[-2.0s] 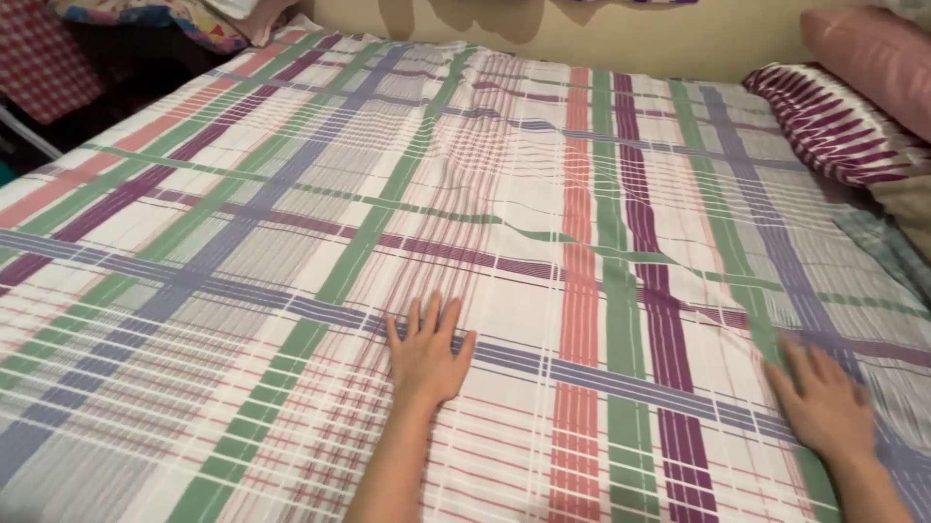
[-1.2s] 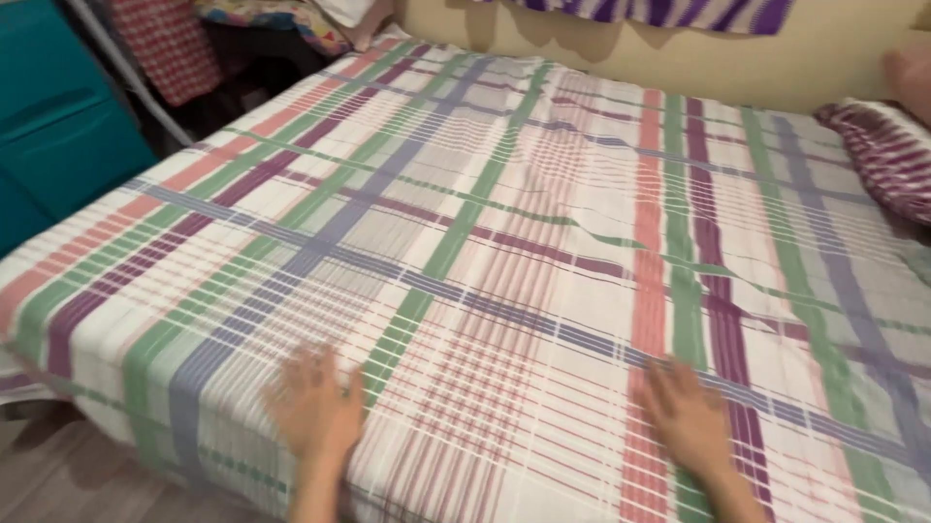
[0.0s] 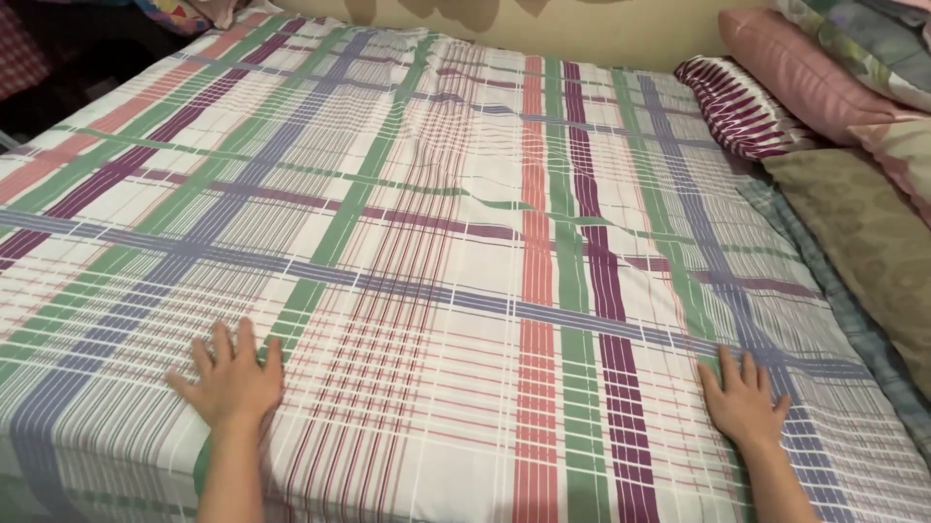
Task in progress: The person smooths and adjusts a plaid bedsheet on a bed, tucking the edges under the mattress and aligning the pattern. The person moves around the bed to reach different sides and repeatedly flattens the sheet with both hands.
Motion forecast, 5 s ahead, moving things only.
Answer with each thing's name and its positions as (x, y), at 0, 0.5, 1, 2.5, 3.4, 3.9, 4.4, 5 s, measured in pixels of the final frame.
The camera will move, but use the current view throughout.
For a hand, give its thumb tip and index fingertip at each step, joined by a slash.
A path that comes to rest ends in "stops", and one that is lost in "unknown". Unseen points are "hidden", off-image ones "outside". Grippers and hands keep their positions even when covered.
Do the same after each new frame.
plaid bedsheet: (422, 232) (430, 228) (445, 226) (470, 223) (394, 268) stops
left hand: (275, 335)/(241, 317) (473, 352)/(454, 317) (463, 326)/(444, 296) (486, 318)/(465, 289) (510, 433)/(505, 416) (552, 359)/(563, 372) (503, 313)/(488, 342) outside
right hand: (701, 363)/(722, 345) (515, 363)/(521, 327) (525, 349)/(531, 312) (673, 342)/(693, 316) (662, 412)/(657, 386) (791, 428)/(802, 442) (816, 184)/(799, 199) outside

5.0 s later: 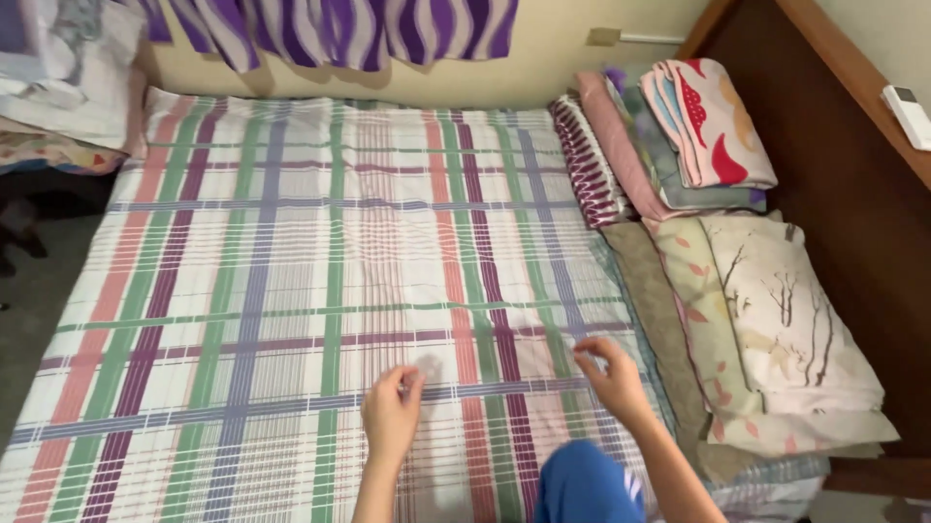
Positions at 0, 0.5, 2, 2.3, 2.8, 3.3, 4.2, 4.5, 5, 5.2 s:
plaid bedsheet: (356, 305) (356, 305) (356, 305) (356, 305) (356, 305) (431, 162) (431, 154) stops
left hand: (422, 377)/(419, 373) (442, 303)/(437, 293) (439, 132)/(440, 135) (427, 90)/(429, 98) (425, 112)/(420, 110) (418, 127)/(415, 128) (417, 113)/(412, 115) (406, 114)/(401, 118) stops
right hand: (578, 358)/(576, 351) (609, 291)/(605, 286) (576, 118)/(574, 123) (523, 98)/(522, 104) (522, 128)/(521, 124) (516, 129)/(518, 125) (515, 114)/(519, 112) (532, 120)/(531, 117) stops

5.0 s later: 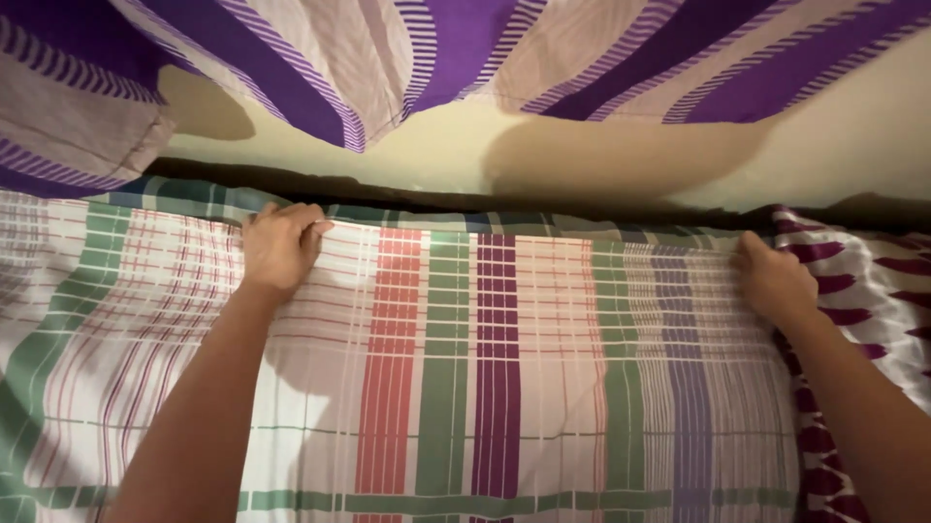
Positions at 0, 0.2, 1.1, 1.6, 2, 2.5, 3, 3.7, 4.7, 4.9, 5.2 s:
plaid bedsheet: (407, 378) (411, 383) (406, 387) (428, 388) (397, 382) (369, 389) (246, 446) outside outside outside outside
left hand: (320, 225)/(320, 239) (332, 219)/(317, 233) (326, 224)/(315, 233) (400, 244)/(397, 232) (441, 234)/(444, 244) (437, 229)/(441, 240) (362, 291)/(356, 280) outside/(363, 514) (495, 477)/(501, 462) outside outside
right hand: (742, 261)/(749, 261) (744, 265)/(741, 262) (660, 215)/(653, 209) (708, 286)/(711, 249) (729, 261)/(728, 256) (733, 249)/(746, 235) (477, 470)/(439, 429) (449, 321)/(438, 274) (586, 216)/(601, 224) (581, 230)/(591, 206) (586, 237)/(602, 215)

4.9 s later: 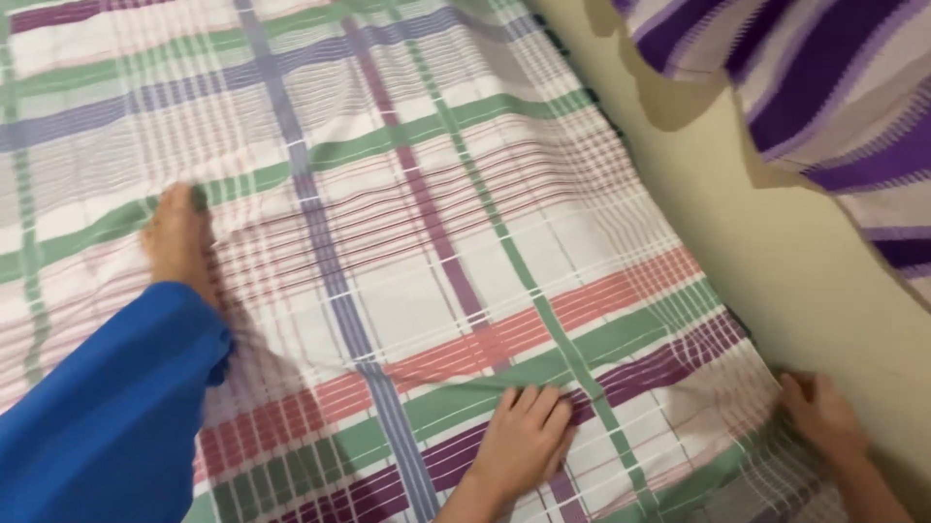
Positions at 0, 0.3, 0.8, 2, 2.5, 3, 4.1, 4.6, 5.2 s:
plaid bedsheet: (349, 261) (323, 276) (359, 292) (323, 276) (325, 235) (374, 274) (426, 290) (491, 304) (512, 295)
left hand: (579, 429)/(568, 412) (523, 488)/(511, 469) (531, 469)/(533, 465) (507, 414)/(496, 357) (389, 284)/(352, 247) (675, 383)/(667, 332) (563, 429)/(556, 364) (630, 465)/(636, 406) (691, 461)/(717, 421)
right hand: (784, 376)/(796, 382) (758, 403)/(779, 414) (814, 415)/(807, 427) (627, 360)/(634, 310) (439, 435)/(421, 389) (668, 373)/(669, 337) (788, 508)/(808, 467) outside outside/(826, 502)

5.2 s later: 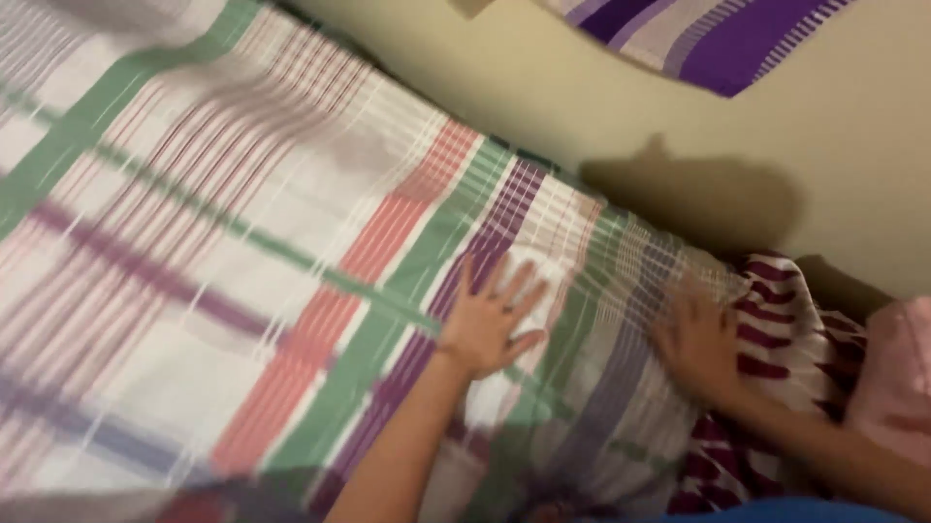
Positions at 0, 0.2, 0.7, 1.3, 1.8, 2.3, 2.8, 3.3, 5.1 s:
plaid bedsheet: (305, 291) (333, 260) (463, 209) (545, 390) outside outside outside (507, 508) outside
left hand: (546, 336)/(551, 283) (570, 349)/(586, 306) (574, 353)/(598, 310) (551, 351)/(576, 321) (551, 329)/(574, 310) (651, 376)/(673, 372) (659, 409)/(661, 411) (655, 310)/(700, 299) (613, 517)/(654, 510)
right hand: (653, 322)/(664, 283) (660, 353)/(663, 316) (650, 340)/(661, 302) (640, 373)/(650, 355) (488, 510)/outside outside outside outside outside

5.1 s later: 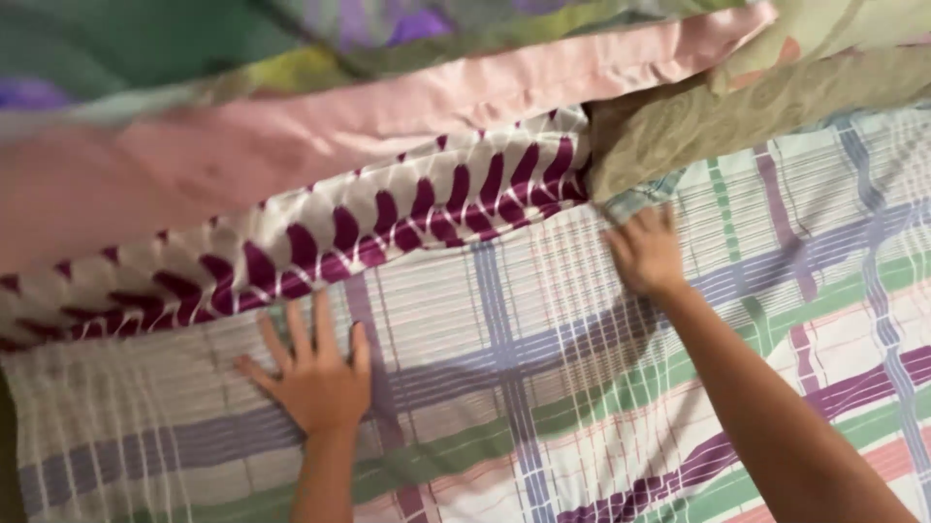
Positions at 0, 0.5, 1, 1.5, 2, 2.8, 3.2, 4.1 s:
plaid bedsheet: (538, 370) (747, 332) (881, 313) outside outside (865, 245) (839, 249) (912, 242)
left hand: (357, 323)/(320, 293) (621, 299)/(629, 273) (591, 294)/(587, 257) (745, 272)/(769, 246) (783, 198)/(797, 180) (739, 190)/(758, 163) (759, 203)/(743, 206) (849, 186)/(819, 190)
right hand: (605, 233)/(605, 202) (622, 237)/(631, 239) (818, 205)/(829, 173) (805, 197)/(816, 166) (798, 205)/(803, 178) (882, 188)/(885, 155) (886, 199)/(926, 178) outside

